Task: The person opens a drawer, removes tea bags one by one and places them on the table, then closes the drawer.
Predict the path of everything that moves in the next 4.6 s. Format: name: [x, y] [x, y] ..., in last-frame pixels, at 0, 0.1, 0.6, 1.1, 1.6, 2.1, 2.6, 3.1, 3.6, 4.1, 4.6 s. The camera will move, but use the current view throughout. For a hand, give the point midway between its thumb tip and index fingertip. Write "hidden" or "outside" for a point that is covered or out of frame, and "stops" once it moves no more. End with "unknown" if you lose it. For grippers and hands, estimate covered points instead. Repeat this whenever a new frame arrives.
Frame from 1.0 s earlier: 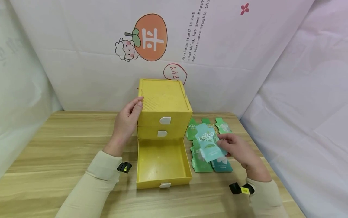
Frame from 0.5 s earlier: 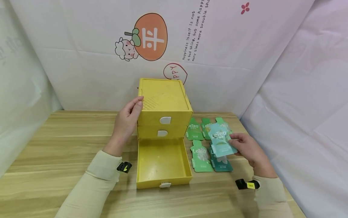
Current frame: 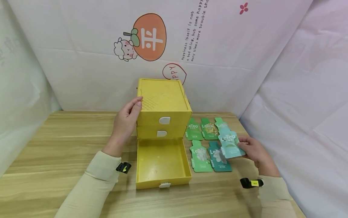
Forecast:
light blue tea bag: [231, 143] [232, 144] [237, 151] [236, 154] stops
right hand: [241, 142] [243, 143] [247, 148] [247, 154] [247, 157] [247, 157] [247, 157] [248, 152] [239, 143] [222, 139] [206, 143]

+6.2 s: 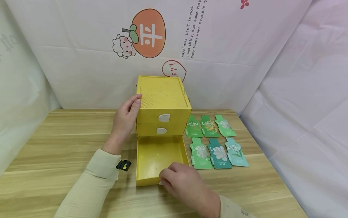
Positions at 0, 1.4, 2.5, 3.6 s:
yellow plastic drawer with white handle: [162, 160] [162, 157] [161, 148] [160, 141]
right hand: [164, 180] [169, 176] [169, 156] [167, 144]

